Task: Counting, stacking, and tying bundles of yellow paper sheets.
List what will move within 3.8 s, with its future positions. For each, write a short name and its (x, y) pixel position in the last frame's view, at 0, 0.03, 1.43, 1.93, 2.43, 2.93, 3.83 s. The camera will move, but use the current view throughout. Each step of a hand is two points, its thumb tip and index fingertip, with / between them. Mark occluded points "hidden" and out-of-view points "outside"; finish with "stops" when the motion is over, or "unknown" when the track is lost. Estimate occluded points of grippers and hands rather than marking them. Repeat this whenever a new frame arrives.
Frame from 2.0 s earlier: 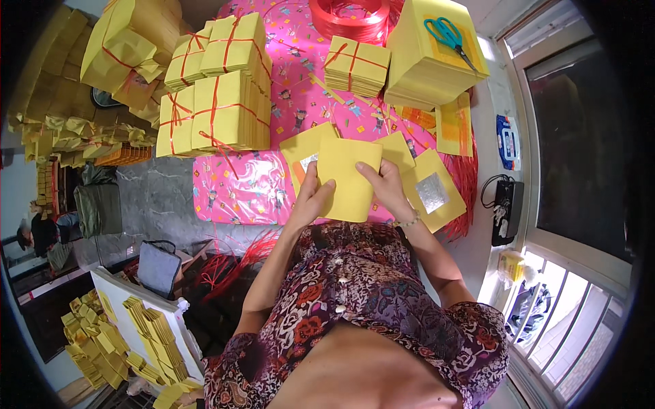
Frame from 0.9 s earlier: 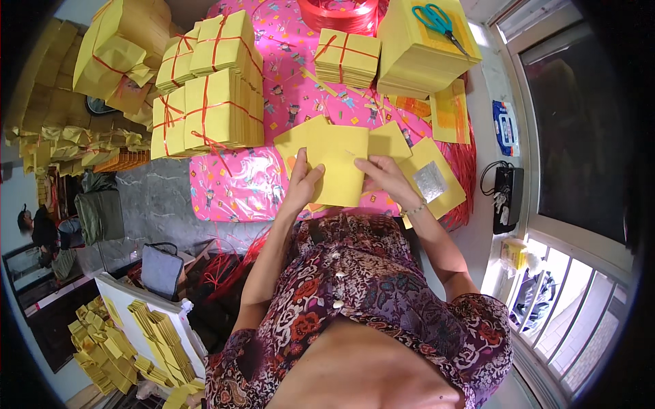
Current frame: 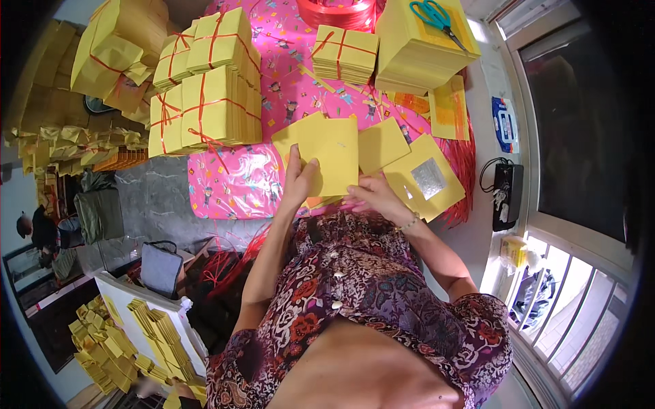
batch of yellow foil-patched paper sheets: (331, 157) (331, 157) (374, 146) stops
batch of yellow foil-patched paper sheets: (289, 138) (289, 138) (289, 138) (289, 138) (305, 159) (304, 160) (300, 159)
left hand: (316, 161)/(313, 144) (317, 162)/(313, 145) (334, 198)/(329, 183) (333, 198)/(328, 182) (320, 182)/(320, 181) (323, 182)/(323, 180) (330, 200)/(327, 179)
right hand: (350, 187)/(344, 188) (351, 187)/(346, 188) (397, 146)/(405, 144) (386, 159)/(389, 152) (357, 181)/(356, 171) (358, 183)/(345, 167) (356, 182)/(344, 171)

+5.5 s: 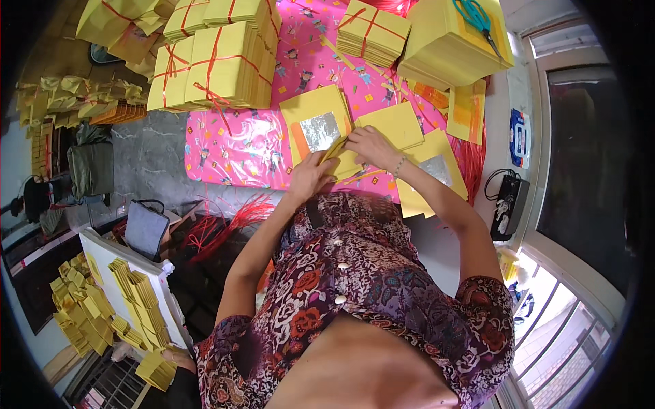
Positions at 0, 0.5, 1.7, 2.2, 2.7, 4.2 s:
batch of yellow foil-patched paper sheets: (320, 132) (321, 132) (320, 131) (321, 131) (320, 132) (322, 111)
left hand: (333, 179)/(337, 159) (327, 173)/(334, 159) (334, 175)/(333, 159) (334, 174)/(332, 159) (332, 165)/(329, 158) (302, 122)/(293, 109)
right hand: (359, 160)/(348, 149) (365, 152)/(364, 148) (346, 162)/(346, 160) (342, 162)/(347, 164) (347, 165)/(349, 162) (347, 113)/(348, 102)

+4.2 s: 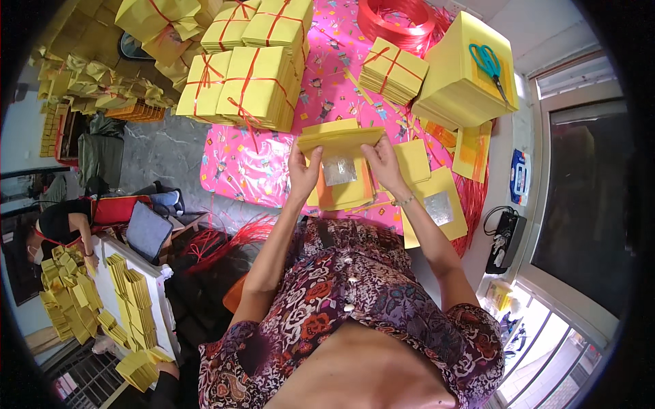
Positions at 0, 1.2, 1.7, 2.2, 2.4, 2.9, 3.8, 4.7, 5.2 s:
batch of yellow foil-patched paper sheets: (341, 141) (340, 142) (337, 174) (338, 166) (338, 167) (339, 168) (363, 161) (372, 165) (369, 167)
left hand: (321, 149)/(314, 136) (323, 154)/(320, 145) (325, 195)/(322, 184) (326, 180)/(321, 175) (326, 180)/(319, 179) (322, 172)/(313, 170) (352, 156)/(338, 128) (358, 156)/(354, 142) (354, 155)/(353, 143)
right hand: (364, 145)/(365, 136) (364, 153)/(365, 142) (367, 189)/(364, 176) (358, 181)/(363, 178) (357, 179)/(363, 176) (357, 180)/(371, 174) (371, 175)/(377, 154) (383, 167)/(387, 151) (393, 155)/(390, 148)

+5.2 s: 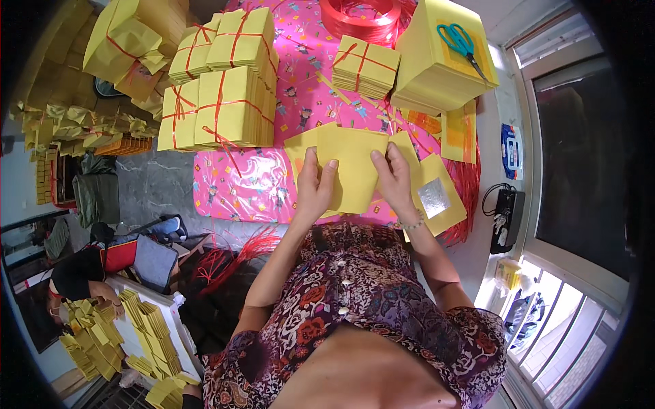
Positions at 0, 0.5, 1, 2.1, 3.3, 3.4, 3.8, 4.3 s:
batch of yellow foil-patched paper sheets: (351, 170) (355, 173) (357, 176) (344, 162) (391, 163) (394, 158) (386, 160) (388, 161)
left hand: (334, 161)/(331, 148) (340, 159)/(339, 148) (342, 161)/(342, 149) (332, 145)/(334, 134) (354, 155)/(346, 142) (339, 159)/(330, 146) (330, 200)/(325, 187) (336, 208)/(335, 191)
right hand: (373, 153)/(369, 147) (381, 144)/(378, 152) (385, 148)/(380, 160) (361, 180)/(359, 185) (411, 166)/(409, 165) (413, 162)/(412, 161) (408, 162)/(412, 158) (384, 174)/(385, 165)

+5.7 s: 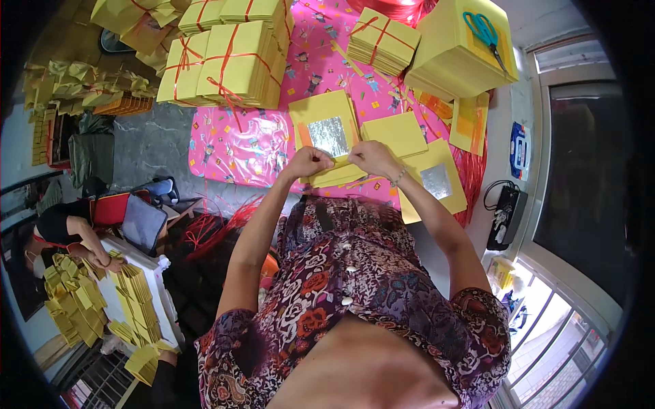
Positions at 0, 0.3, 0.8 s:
batch of yellow foil-patched paper sheets: (326, 138) (327, 137) (327, 124)
left hand: (332, 166)/(331, 166) (332, 165)/(328, 167) (321, 143)/(320, 132)
right hand: (351, 159)/(354, 159) (350, 159)/(355, 160) (354, 135)/(367, 128)

